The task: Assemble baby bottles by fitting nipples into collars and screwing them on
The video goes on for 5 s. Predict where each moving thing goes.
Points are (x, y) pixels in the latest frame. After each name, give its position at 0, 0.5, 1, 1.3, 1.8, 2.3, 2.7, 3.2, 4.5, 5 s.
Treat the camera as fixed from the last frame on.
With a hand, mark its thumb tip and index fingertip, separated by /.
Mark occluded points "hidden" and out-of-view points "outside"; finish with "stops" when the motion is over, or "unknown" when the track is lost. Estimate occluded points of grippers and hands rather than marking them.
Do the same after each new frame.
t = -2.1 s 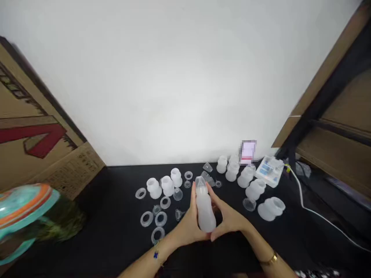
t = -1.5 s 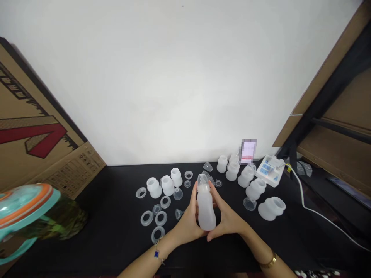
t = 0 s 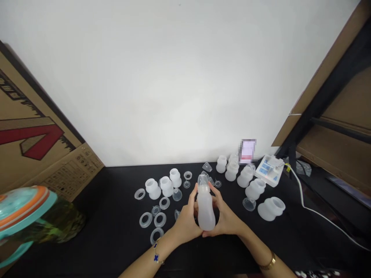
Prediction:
capped frosted baby bottle: (205, 204) (205, 204) (206, 205) (206, 206) (206, 207) (204, 198) (203, 197) (203, 198) (219, 195) (232, 178)
left hand: (213, 230)/(195, 184) (213, 231)/(195, 185) (213, 231)/(196, 185) (213, 231)/(196, 185) (211, 232)/(196, 186) (201, 218)/(193, 181) (200, 216)/(196, 181) (201, 218)/(195, 183) (205, 216)/(203, 188) (208, 218)/(211, 196)
right hand: (206, 243)/(210, 181) (206, 245)/(209, 183) (205, 241)/(209, 185) (205, 242)/(209, 186) (206, 241)/(210, 188) (201, 226)/(208, 181) (202, 220)/(209, 179) (202, 222)/(210, 180) (221, 189)/(226, 174) (231, 177)/(236, 168)

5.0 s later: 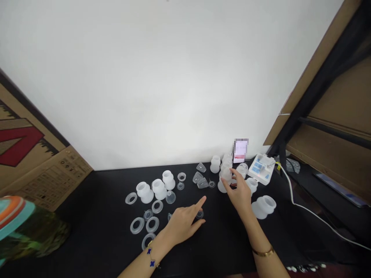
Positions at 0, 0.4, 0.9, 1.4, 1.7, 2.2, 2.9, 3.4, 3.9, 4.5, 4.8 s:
open frosted bottle body: (252, 185) (252, 185) (252, 185) (251, 185) (248, 187) (247, 188) (216, 204) (209, 191) (210, 189) (211, 187) (212, 187)
left hand: (202, 219)/(205, 197) (202, 219)/(208, 204) (202, 218)/(207, 206) (202, 218)/(208, 207) (202, 217)/(207, 206) (201, 218)/(207, 206) (206, 224)/(208, 200) (199, 214)/(203, 202) (198, 213)/(203, 207) (200, 215)/(204, 208) (203, 219)/(203, 216)
right hand: (224, 177)/(230, 168) (225, 177)/(227, 167) (225, 177)/(230, 167) (247, 176)/(250, 171) (248, 181)/(252, 174) (253, 182)/(252, 178) (220, 190)/(220, 185) (212, 190)/(207, 189) (213, 191)/(205, 188) (215, 191)/(207, 188) (207, 203)/(206, 207)

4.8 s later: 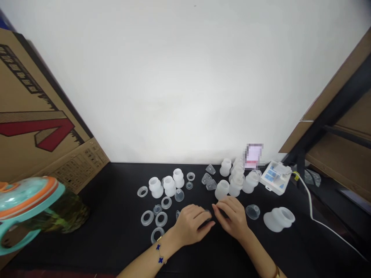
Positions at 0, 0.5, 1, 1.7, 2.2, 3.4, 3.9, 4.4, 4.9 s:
clear silicone nipple: (208, 215) (208, 215) (207, 214) (216, 227) (224, 239) (209, 201) (198, 210) (189, 199) (190, 200)
left hand: (211, 221)/(211, 218) (208, 241)/(202, 246) (213, 235)/(207, 241) (190, 191)/(206, 193) (202, 198)/(205, 201) (196, 192)/(206, 194) (185, 188)/(207, 193) (184, 192)/(194, 186) (190, 201)/(194, 185)
right hand: (216, 205)/(215, 209) (214, 232)/(216, 235) (210, 214)/(208, 213) (208, 205)/(204, 206) (215, 211)/(218, 214) (214, 203)/(213, 208) (204, 213)/(202, 212) (200, 222)/(197, 224) (214, 209)/(207, 211)

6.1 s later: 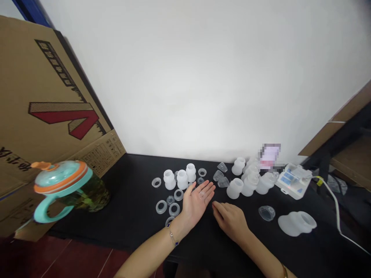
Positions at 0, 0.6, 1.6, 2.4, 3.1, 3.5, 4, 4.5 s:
translucent collar ring: (202, 172) (202, 172) (205, 178) (217, 191) stops
left hand: (197, 183)/(207, 181) (193, 179)/(203, 179) (195, 179)/(204, 181) (193, 179)/(203, 179) (199, 193)/(206, 180) (201, 198)/(207, 181) (200, 182)/(206, 179) (199, 181)/(204, 178)
right hand: (216, 205)/(214, 208) (212, 184)/(207, 181) (209, 180)/(205, 180) (221, 183)/(215, 181) (220, 192)/(217, 182) (220, 198)/(217, 183) (220, 195)/(217, 182) (220, 200)/(217, 183)

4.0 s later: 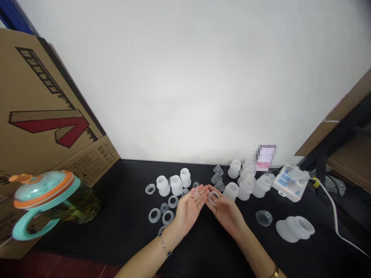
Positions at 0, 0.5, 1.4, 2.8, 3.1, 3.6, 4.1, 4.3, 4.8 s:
clear silicone nipple: (195, 198) (197, 195) (198, 190) (199, 191) (200, 191) (205, 196) (209, 201) (210, 199) (206, 197)
translucent collar ring: (213, 198) (213, 198) (213, 192) (214, 191) (214, 190) (216, 187) (213, 190) (211, 192) (207, 195)
left hand: (194, 188)/(201, 184) (193, 186)/(199, 182) (198, 191)/(200, 190) (199, 190)/(201, 191) (198, 190)/(201, 189) (203, 192)/(206, 196) (209, 199)/(207, 198) (210, 201)/(208, 197) (211, 203)/(210, 192)
right hand: (215, 201)/(211, 186) (215, 207)/(212, 188) (215, 192)/(212, 187) (217, 191)/(211, 189) (217, 190)/(212, 189) (220, 187)/(213, 189) (215, 192)/(212, 185) (213, 195)/(210, 186) (209, 199)/(208, 188)

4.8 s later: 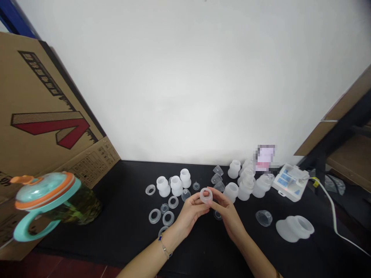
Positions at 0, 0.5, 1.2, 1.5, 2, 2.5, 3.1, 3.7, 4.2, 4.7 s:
left hand: (211, 203)/(210, 193) (211, 203)/(209, 192) (214, 206)/(210, 193) (215, 208)/(213, 193) (212, 203)/(207, 190) (205, 199)/(200, 183) (204, 198)/(199, 186) (206, 201)/(204, 189) stops
right hand: (209, 199)/(208, 188) (207, 201)/(206, 191) (209, 198)/(206, 190) (210, 198)/(206, 190) (210, 198)/(208, 190) (211, 195)/(210, 190) (215, 192)/(207, 190) (216, 191)/(208, 189) (214, 195)/(207, 191) (214, 195)/(208, 192)

